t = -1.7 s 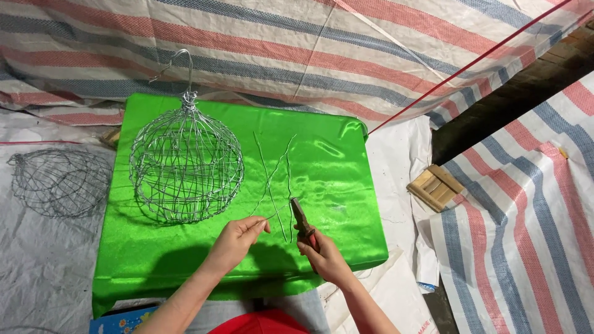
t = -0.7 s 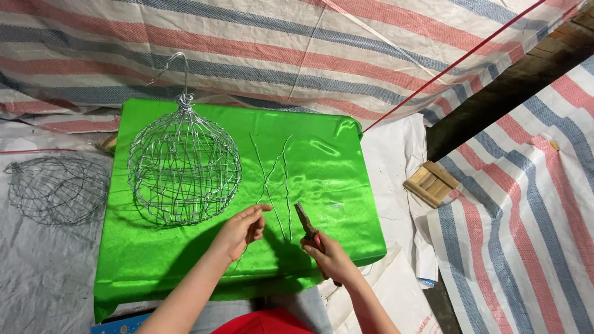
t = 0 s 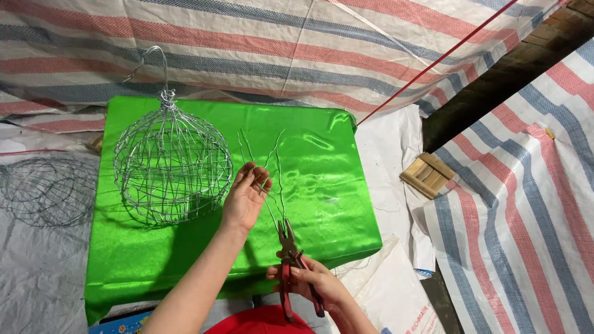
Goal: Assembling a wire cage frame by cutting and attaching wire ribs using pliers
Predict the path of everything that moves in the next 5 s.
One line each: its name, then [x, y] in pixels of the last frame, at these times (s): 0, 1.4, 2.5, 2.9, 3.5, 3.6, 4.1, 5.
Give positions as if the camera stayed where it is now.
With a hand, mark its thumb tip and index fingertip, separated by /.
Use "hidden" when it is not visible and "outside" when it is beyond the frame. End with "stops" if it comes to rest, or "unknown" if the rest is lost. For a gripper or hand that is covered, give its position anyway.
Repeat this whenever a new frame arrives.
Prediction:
red-handled pliers: [293, 260] [326, 237] [317, 236] [313, 240] [309, 249] [313, 243] [319, 232] [313, 228]
short piece of silver wire: [257, 182] [289, 227] [280, 223] [282, 229] [276, 233] [276, 232] [283, 230] [282, 229]
left hand: [252, 174]/[253, 165] [280, 237]/[291, 233] [272, 230]/[278, 241] [276, 234]/[281, 243] [265, 239]/[273, 248] [264, 240]/[272, 249] [266, 243]/[272, 254] [262, 246]/[272, 252]
right hand: [295, 272]/[281, 258] [321, 247]/[314, 236] [313, 252]/[306, 239] [308, 255]/[304, 246] [310, 263]/[298, 251] [313, 259]/[302, 247] [314, 245]/[307, 230] [309, 243]/[303, 225]

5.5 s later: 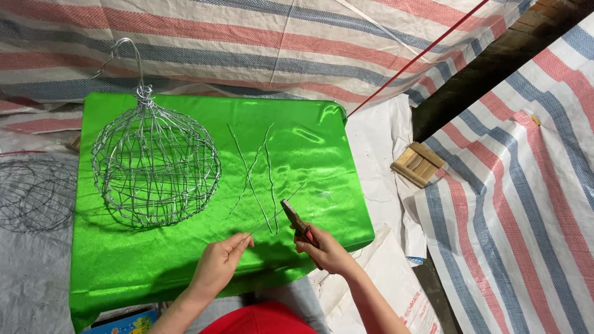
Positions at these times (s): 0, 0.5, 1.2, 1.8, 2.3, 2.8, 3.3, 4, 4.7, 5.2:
red-handled pliers: [303, 231] [303, 229] [299, 229] [297, 225] [286, 229] [295, 228] [293, 226] [311, 201] [302, 199] [302, 199]
short piece of silver wire: [268, 221] [267, 222] [264, 218] [265, 223] [256, 218] [255, 223] [253, 226] [266, 183] [263, 197] [255, 219]
left hand: [247, 244]/[256, 246] [243, 246]/[249, 231] [242, 238]/[246, 226] [246, 251]/[255, 246] [233, 250]/[238, 239] [231, 252]/[238, 246] [230, 247]/[240, 242] [260, 207]/[266, 194] [243, 205]/[254, 194] [245, 223]/[250, 210]
right hand: [299, 245]/[294, 231] [300, 243]/[292, 228] [294, 243]/[288, 227] [293, 235]/[292, 217] [282, 245]/[275, 236] [290, 242]/[282, 228] [291, 240]/[284, 233] [310, 213]/[308, 199] [297, 196]/[292, 182] [283, 225]/[281, 237]

